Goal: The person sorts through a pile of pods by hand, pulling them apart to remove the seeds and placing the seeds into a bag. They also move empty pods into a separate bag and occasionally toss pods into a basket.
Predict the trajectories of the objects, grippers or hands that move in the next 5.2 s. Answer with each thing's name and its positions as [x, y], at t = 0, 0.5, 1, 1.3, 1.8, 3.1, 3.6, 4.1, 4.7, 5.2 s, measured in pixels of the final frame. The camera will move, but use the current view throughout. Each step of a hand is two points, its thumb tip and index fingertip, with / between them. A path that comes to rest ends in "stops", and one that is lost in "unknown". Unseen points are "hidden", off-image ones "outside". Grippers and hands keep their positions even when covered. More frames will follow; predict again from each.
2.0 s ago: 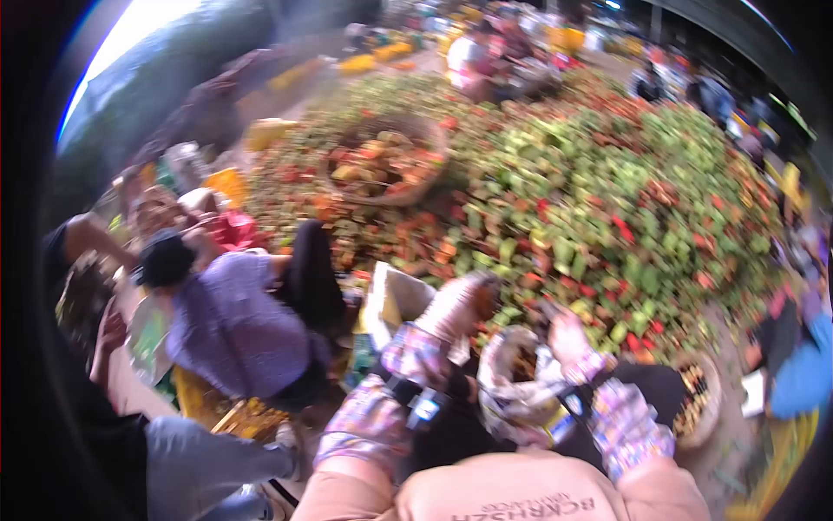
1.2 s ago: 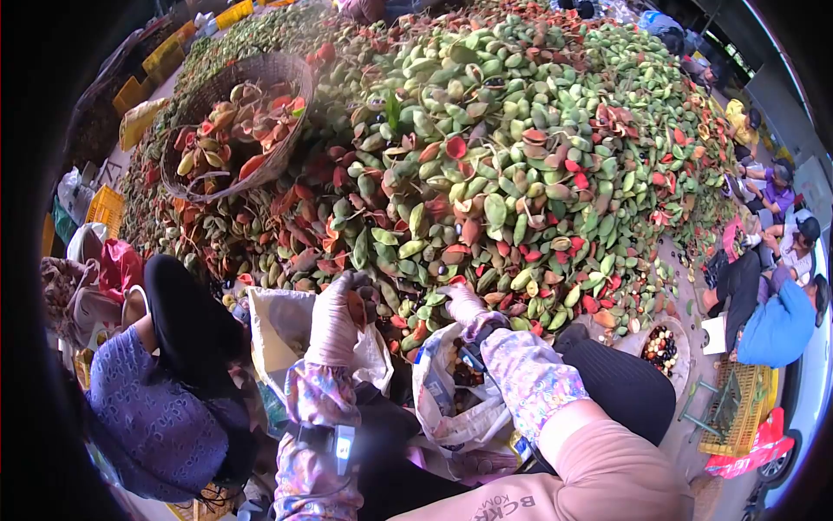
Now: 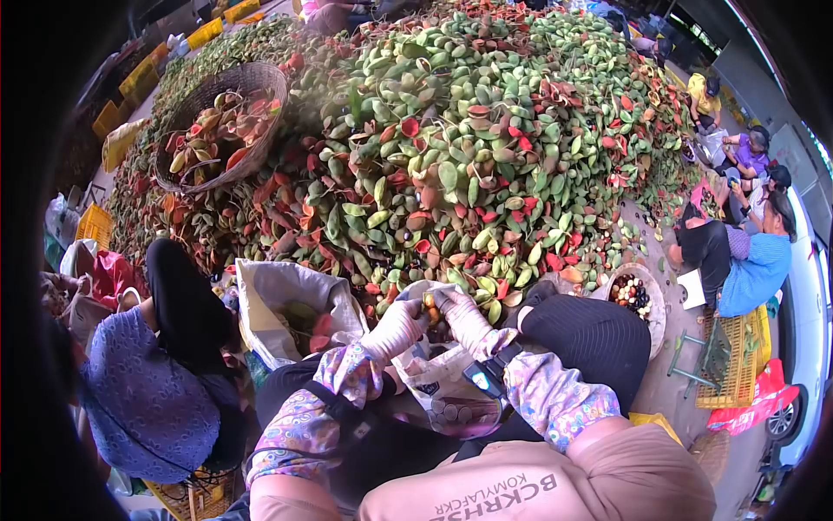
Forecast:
white woven sack of empty pods: [297, 315] [297, 315] [297, 315] [297, 315] [303, 306] [279, 297] [295, 268] [305, 288] stops
reddish-brown pod: [428, 305] [428, 311] [371, 282] hidden hidden hidden hidden hidden hidden hidden
pair of green pods: hidden hidden hidden hidden hidden hidden hidden [407, 219] [432, 299] [411, 295]
left hand: [432, 315]/[432, 305] [436, 320]/[436, 309] [377, 290]/[384, 284] [293, 275]/[305, 263] [290, 264]/[290, 259] [298, 273]/[296, 278] [332, 246]/[327, 242] [385, 233]/[403, 235] [468, 320]/[461, 302] [416, 280]/[417, 281]
right hand: [435, 292]/[427, 294] [429, 306]/[423, 298] [437, 314]/[429, 306] [436, 274]/[429, 276] [417, 262]/[414, 256] [309, 281]/[311, 267] [438, 185]/[443, 158] [434, 220]/[415, 222] [432, 358]/[421, 323] [414, 333]/[412, 290]

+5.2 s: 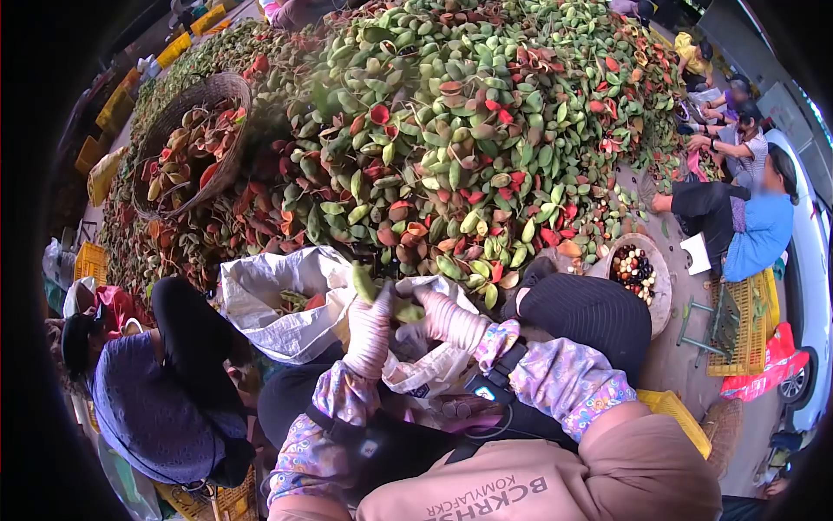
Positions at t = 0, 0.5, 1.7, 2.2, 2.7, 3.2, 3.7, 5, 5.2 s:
pair of green pods: [388, 300] [417, 296] [414, 299] [414, 347] [376, 272] [568, 300] hidden hidden hidden
green pod: hidden hidden hidden hidden hidden hidden hidden [425, 255] [405, 276]
left hand: [390, 285]/[392, 285] [409, 319]/[377, 254] [414, 324]/[406, 287] [402, 289]/[419, 268] [366, 283]/[389, 264] [409, 279]/[446, 252] [379, 265]/[401, 255] [332, 239]/[355, 241] [377, 265]/[365, 240]
right hand: [396, 340]/[390, 293] [417, 296]/[410, 292] [417, 301]/[410, 298] [406, 264]/[409, 273] [376, 329]/[394, 271] [569, 326]/[547, 293] [800, 395]/[813, 356] [428, 258]/[425, 254] [410, 271]/[404, 271]

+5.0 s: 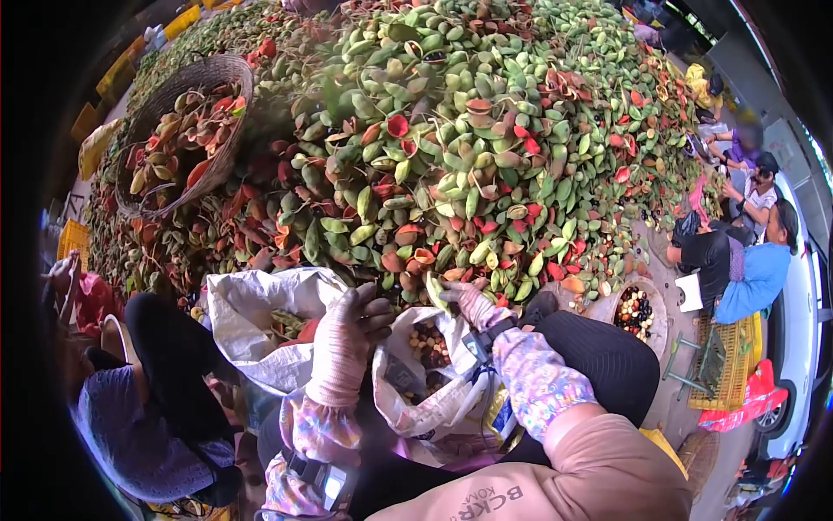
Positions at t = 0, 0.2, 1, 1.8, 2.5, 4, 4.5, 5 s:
green pod: [436, 292] [428, 333] [463, 398] [453, 362] [479, 358] hidden hidden hidden
green pod cluster with red lining: hidden hidden hidden hidden hidden hidden [455, 287] [434, 369]
left hand: [350, 290]/[373, 289] [404, 329]/[388, 293] [489, 419]/[466, 379] [473, 383]/[459, 368] [443, 346]/[466, 343] [392, 309]/[410, 317] [391, 312]/[407, 322] [413, 352]/[435, 349]
right hand: [440, 296]/[435, 289] [432, 324]/[422, 318] [471, 371]/[447, 373] [457, 335]/[452, 348] [505, 320]/[489, 320] [478, 316]/[478, 323] [438, 298]/[440, 284] [421, 391]/[419, 343]

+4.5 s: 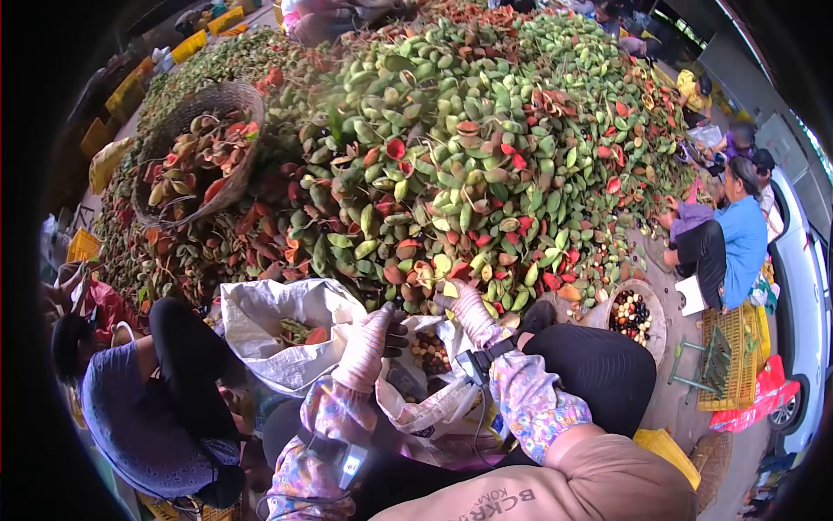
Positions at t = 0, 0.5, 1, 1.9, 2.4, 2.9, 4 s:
green pod cluster with red lining: [449, 289] [425, 353] [441, 356] [437, 366] [427, 381] [418, 352] [419, 341]
left hand: [387, 304]/[403, 317] [405, 335]/[427, 336] [437, 362]/[443, 332] [416, 333]/[440, 339] [430, 347]/[433, 358] [407, 335]/[414, 332] [418, 350]/[428, 329]
right hand: [433, 299]/[435, 288] [413, 373]/[411, 329] [449, 359]/[438, 338] [441, 340]/[428, 337] [436, 350]/[435, 335] [432, 356]/[418, 346] [447, 352]/[433, 324]

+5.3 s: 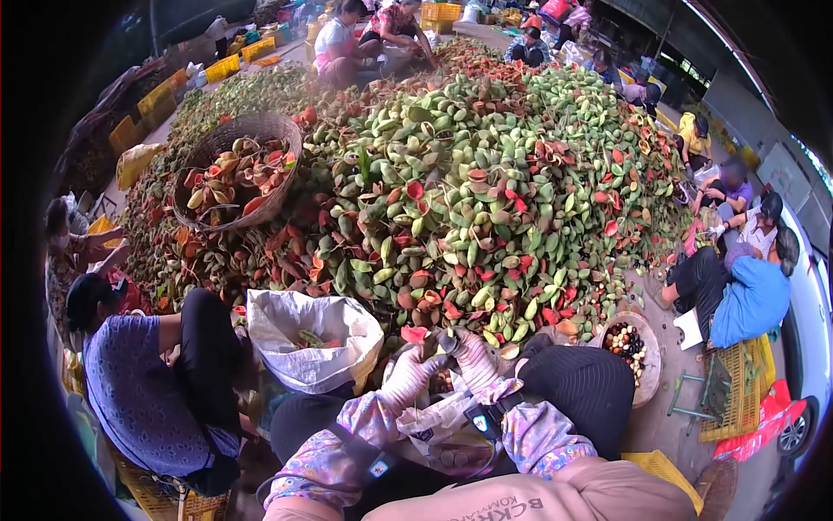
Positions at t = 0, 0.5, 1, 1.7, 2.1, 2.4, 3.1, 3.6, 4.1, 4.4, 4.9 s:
green pod cluster with red lining: [423, 339] [416, 331] [418, 338] [384, 335] [405, 318] [422, 327] [277, 337] [342, 341] stops
left hand: [448, 358]/[448, 344] [419, 330]/[431, 330] [437, 354]/[436, 347] [404, 328]/[401, 311] [426, 349]/[427, 322] [432, 362]/[441, 342] [299, 306]/[300, 306] [273, 248]/[283, 256] [307, 201]/[301, 205] [311, 206]/[303, 206] [348, 237]/[349, 234]
right hand: [444, 337]/[437, 336] [436, 342]/[430, 333] [434, 353]/[436, 337] [415, 365]/[418, 355] [437, 344]/[429, 346] [432, 351]/[426, 353] [425, 342]/[426, 343] [398, 230]/[405, 224] [382, 241]/[390, 223] [378, 239]/[387, 221] [388, 263]/[397, 250]

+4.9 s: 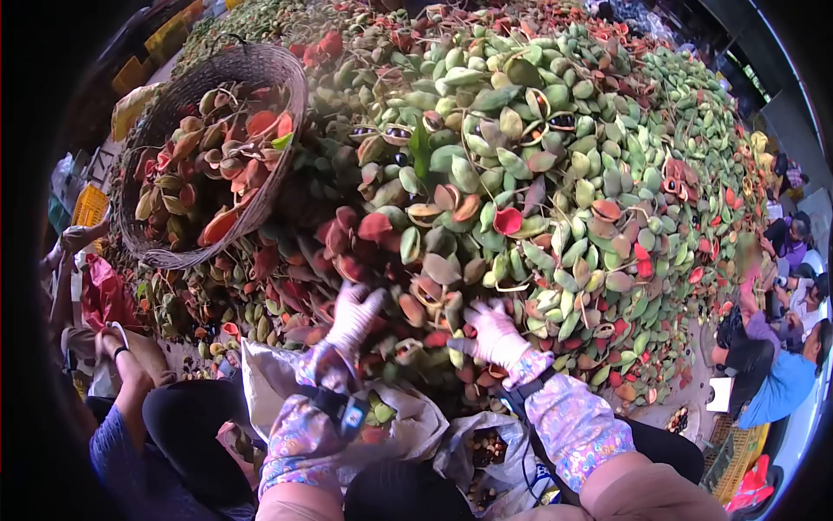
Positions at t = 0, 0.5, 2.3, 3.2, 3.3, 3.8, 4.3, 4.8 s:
white sack of seeds: [492, 462] [492, 462] [492, 462] [492, 462] [492, 462] [492, 462] [462, 471] [477, 480]
bunch of green and split pods: hidden hidden [516, 328] [478, 348] [478, 357] [518, 386] stops
left hand: [385, 293]/[386, 282] [442, 323]/[441, 298] [511, 375]/[502, 337] [432, 311]/[419, 275] [445, 321]/[434, 289] [432, 367]/[419, 362] [443, 475]/[433, 452] [428, 506]/[416, 491]
right hand: [451, 346]/[464, 314] [513, 372]/[509, 350] [585, 358]/[583, 342] [540, 318]/[527, 316] [553, 331]/[540, 329] [624, 390]/[627, 386] [507, 468]/[514, 454] [548, 451]/[551, 432]

